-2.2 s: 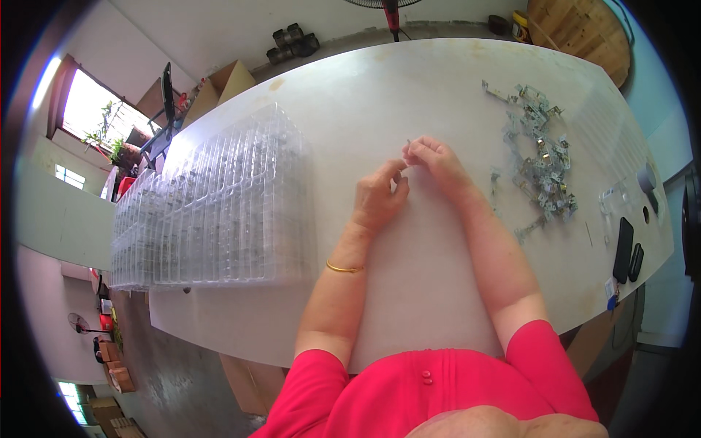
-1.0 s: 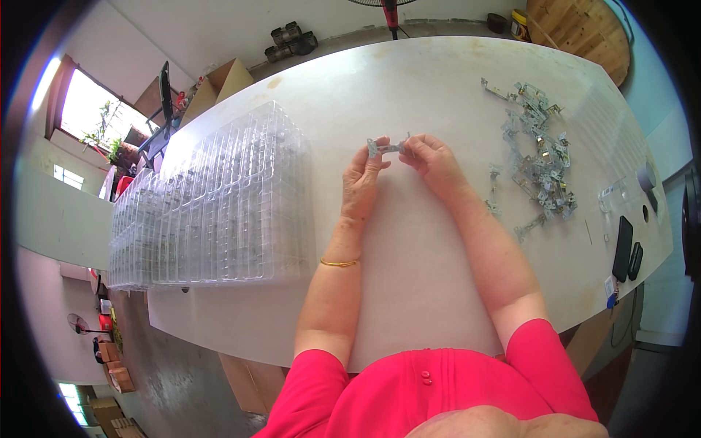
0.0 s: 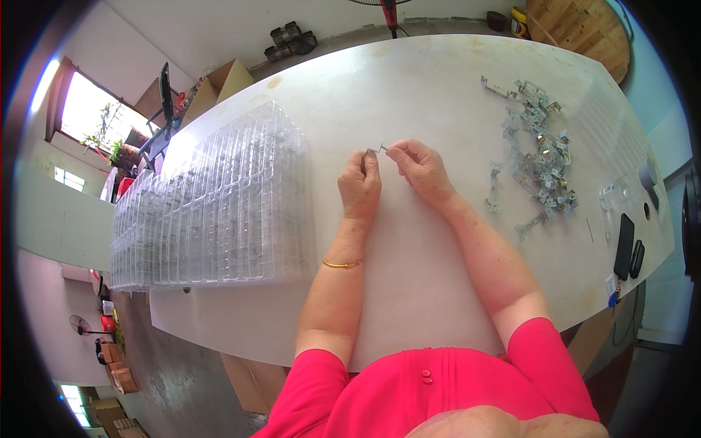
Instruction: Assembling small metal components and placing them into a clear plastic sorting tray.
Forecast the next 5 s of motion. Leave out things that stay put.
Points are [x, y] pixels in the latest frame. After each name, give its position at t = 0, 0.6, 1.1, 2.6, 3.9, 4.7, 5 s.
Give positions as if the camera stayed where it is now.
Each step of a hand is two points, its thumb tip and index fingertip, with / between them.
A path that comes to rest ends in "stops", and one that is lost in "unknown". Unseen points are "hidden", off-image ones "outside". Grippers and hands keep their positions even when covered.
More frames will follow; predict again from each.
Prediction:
small metal bracket: [373, 151] [383, 156] [389, 155] [396, 158] [388, 140] stops
thin metal pin: [384, 147] [387, 144] [399, 133] [397, 147] [409, 127] [386, 151] [389, 152]
left hand: [371, 152]/[374, 162] [381, 156]/[378, 162] [387, 158]/[384, 164] [397, 163]/[393, 165] [387, 157]/[387, 156] [384, 159]/[383, 154] [384, 159]/[381, 156]
right hand: [391, 150]/[390, 155] [395, 152]/[392, 149] [403, 140]/[405, 138] [406, 149]/[400, 152] [414, 134]/[412, 134] [397, 157]/[399, 156] [401, 156]/[404, 156]

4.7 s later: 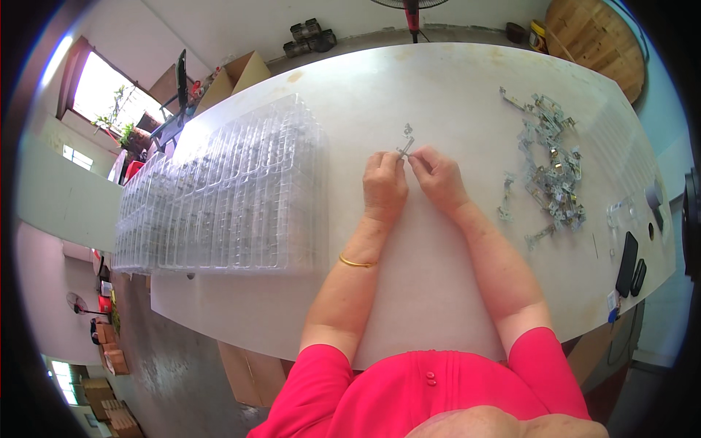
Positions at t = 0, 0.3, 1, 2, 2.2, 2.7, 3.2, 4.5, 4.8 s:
small metal bracket: [406, 143] [405, 144] [400, 157] [234, 143] [194, 150] [213, 154] [220, 153] hidden hidden
small metal bracket: [505, 197] [505, 197] [505, 197] [505, 197] [505, 197] [505, 197] [505, 197] [496, 166] [450, 150]
thin metal pin: [403, 152] [406, 154] [418, 142] [439, 130] [436, 132] [438, 135] [436, 138] [385, 173] [399, 161]
left hand: [401, 161]/[400, 155] [401, 160]/[398, 157] [401, 160]/[390, 156] [227, 160]/[229, 159] [190, 154]/[190, 161] [212, 154]/[211, 159] [217, 158]/[214, 163] [491, 173]/[478, 174] [442, 147]/[431, 151]
right hand: [414, 159]/[416, 158] [417, 158]/[420, 159] [425, 147]/[424, 153] [443, 136]/[439, 140] [442, 138]/[438, 142] [441, 141]/[439, 145] [440, 144]/[438, 148] [395, 174]/[398, 177] [406, 169]/[401, 162]

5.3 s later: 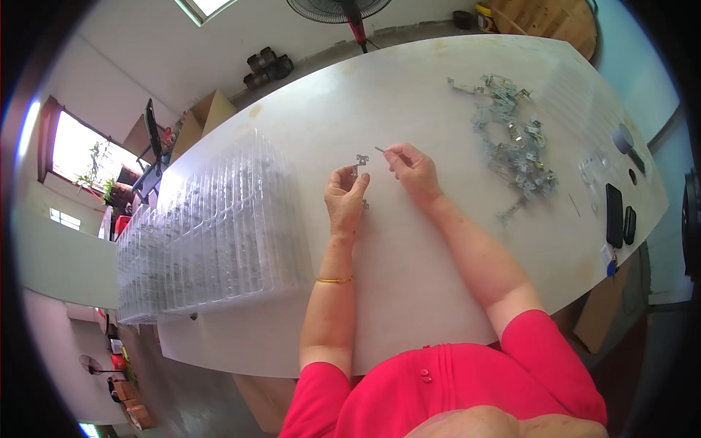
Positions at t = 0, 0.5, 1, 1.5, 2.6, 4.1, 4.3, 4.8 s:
small metal bracket: [358, 173] [360, 173] [363, 175] [379, 179] [362, 176] [377, 162] [376, 158] [354, 168]
thin metal pin: [380, 149] [374, 160] [369, 164] [383, 148] [373, 161] [396, 141] [400, 140] [377, 152]
left hand: [365, 172]/[356, 168] [370, 175]/[359, 169] [369, 181]/[364, 169] [382, 184]/[379, 171] [370, 180]/[362, 166] [350, 173]/[353, 161] [357, 173]/[359, 159] [345, 170]/[359, 176]
right hand: [388, 153]/[387, 156] [382, 164]/[383, 163] [382, 168]/[379, 163] [388, 154]/[389, 155] [383, 166]/[381, 166] [398, 144]/[395, 148] [402, 142]/[398, 146] [381, 155]/[379, 159]

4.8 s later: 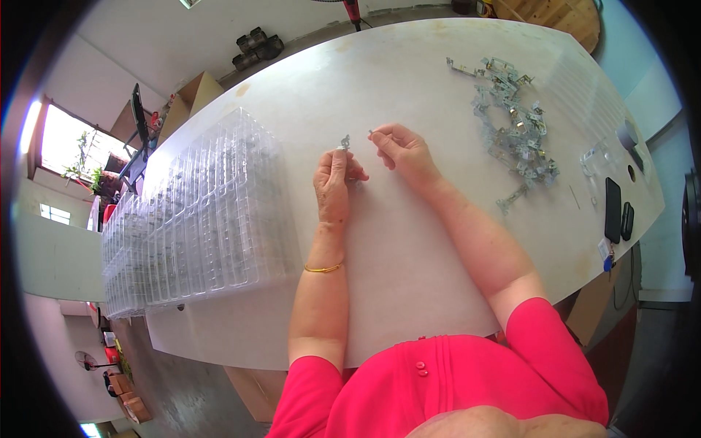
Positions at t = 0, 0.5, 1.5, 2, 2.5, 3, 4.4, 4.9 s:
small metal bracket: [346, 148] [352, 149] [359, 155] [349, 148] [351, 151] [373, 157] [365, 135] [355, 137]
thin metal pin: [370, 131] [359, 146] [357, 146] [359, 142] [360, 145] [356, 146] [375, 122] [361, 143]
left hand: [336, 151]/[350, 157] [345, 152]/[354, 160] [364, 159]/[360, 169] [338, 152]/[350, 161] [342, 152]/[351, 162] [365, 159]/[362, 166] [362, 157]/[361, 155] [354, 154]/[347, 150]
right hand: [375, 135]/[373, 139] [365, 148]/[364, 152] [365, 149]/[367, 147] [367, 145]/[368, 149] [368, 150]/[370, 151] [376, 145]/[363, 150] [385, 129]/[383, 125] [373, 147]/[373, 143]

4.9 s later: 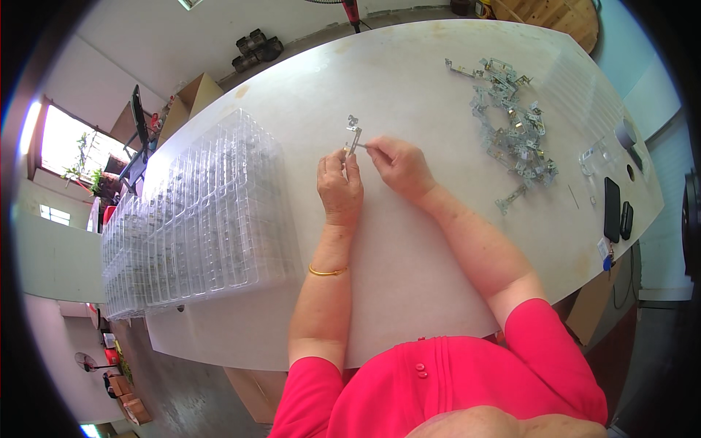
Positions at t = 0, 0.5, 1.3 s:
small metal bracket: [354, 138] [360, 139] [371, 162]
thin metal pin: [360, 145] [367, 142] [375, 130]
right hand: [372, 148]/[372, 145] [375, 149]/[374, 148] [383, 138]/[382, 142]

